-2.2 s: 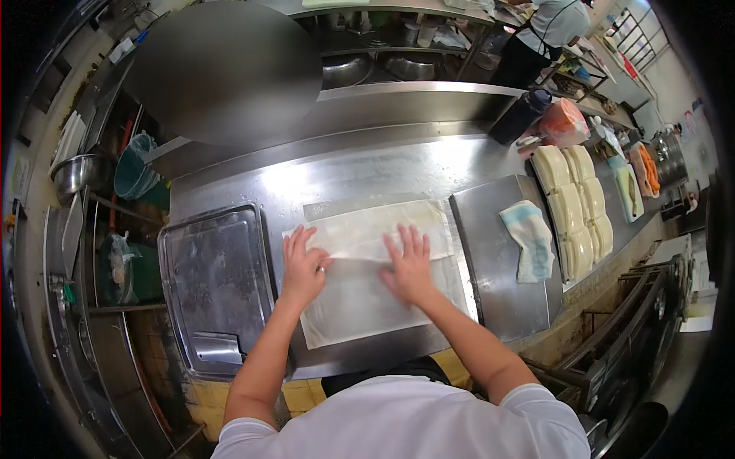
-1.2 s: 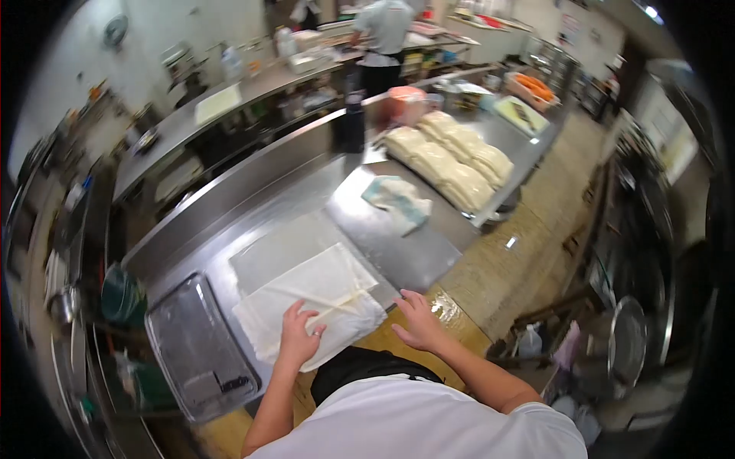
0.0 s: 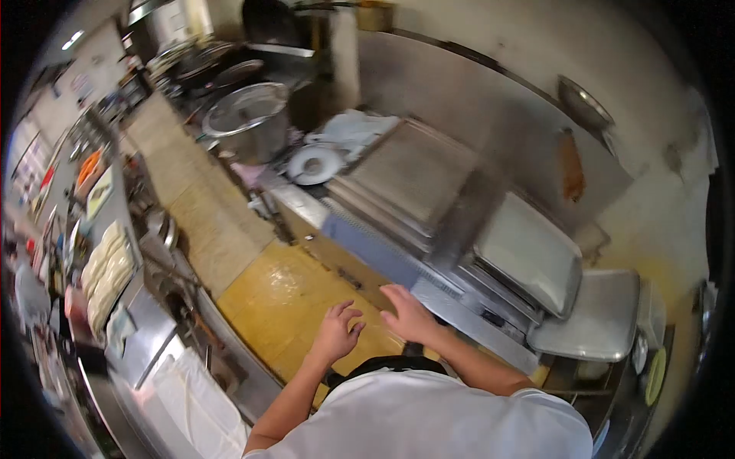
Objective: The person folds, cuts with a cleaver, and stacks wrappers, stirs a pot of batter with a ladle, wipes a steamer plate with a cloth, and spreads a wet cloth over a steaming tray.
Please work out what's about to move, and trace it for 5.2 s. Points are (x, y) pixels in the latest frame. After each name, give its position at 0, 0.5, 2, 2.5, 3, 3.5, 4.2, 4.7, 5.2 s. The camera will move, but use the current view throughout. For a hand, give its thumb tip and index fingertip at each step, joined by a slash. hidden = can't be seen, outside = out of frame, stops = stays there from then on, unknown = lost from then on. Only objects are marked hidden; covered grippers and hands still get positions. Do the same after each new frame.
wet white steaming cloth: (528, 252) (528, 252) (530, 254) (541, 249) (593, 215) (587, 189) (565, 208) (524, 265) (526, 267)
left hand: (361, 325)/(359, 315) (489, 298)/(489, 290) (521, 213)/(522, 207) (514, 203)/(513, 202) (539, 163)/(546, 160) (522, 99)/(518, 97) (512, 138)/(513, 144) (483, 240)/(483, 243) (483, 239)/(482, 243)
right hand: (384, 313)/(385, 289) (556, 212)/(553, 211) (560, 250)/(560, 253) (583, 258)/(582, 255) (644, 236)/(642, 231) (659, 196)/(656, 193) (640, 235)/(638, 231) (552, 264)/(550, 265) (512, 254)/(512, 254)

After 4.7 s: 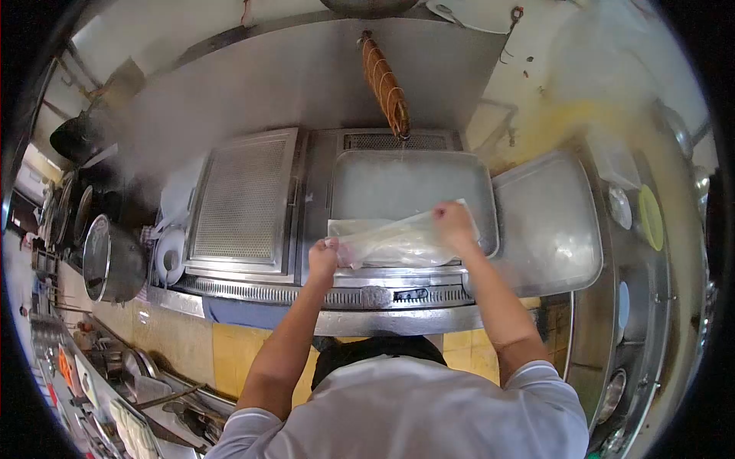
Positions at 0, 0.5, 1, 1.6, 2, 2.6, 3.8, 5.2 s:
wet white steaming cloth: (397, 240) (405, 236) (397, 239) (398, 240) (394, 238) (404, 232) (143, 206) (71, 265)
left hand: (335, 239)/(338, 241) (333, 240)/(337, 242) (332, 241)/(335, 243) (333, 241)/(337, 242) (331, 237)/(334, 242) (328, 229)/(331, 233) (40, 161)/(50, 152) (47, 242)/(50, 238)
right hand: (437, 214)/(437, 214) (380, 231)/(382, 227) (432, 196)/(434, 195) (388, 226)/(388, 226) (432, 195)/(433, 193) (465, 192)/(464, 190) outside (98, 255)/(105, 244)

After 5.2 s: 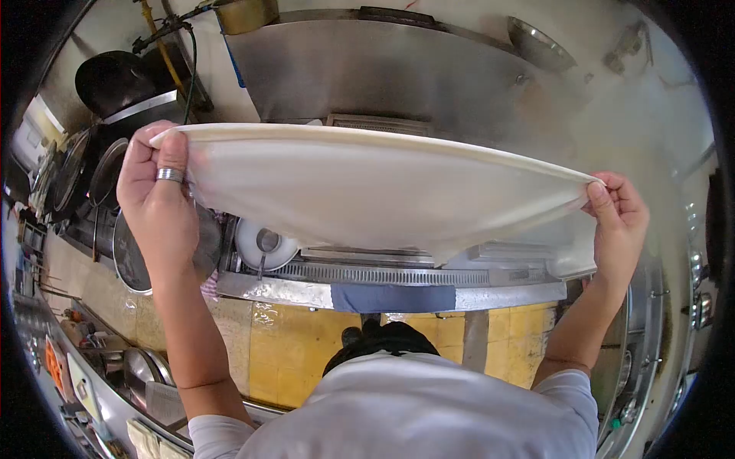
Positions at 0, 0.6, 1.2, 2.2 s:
wet white steaming cloth: (385, 189) (382, 226) (378, 226) (377, 190)
left hand: (172, 131)/(178, 128) (251, 176)/(251, 181) (315, 185)/(309, 185) (324, 129)/(320, 126)
right hand: (595, 184)/(591, 177) (514, 207)/(512, 206) (441, 199)/(442, 198) (437, 147)/(442, 144)

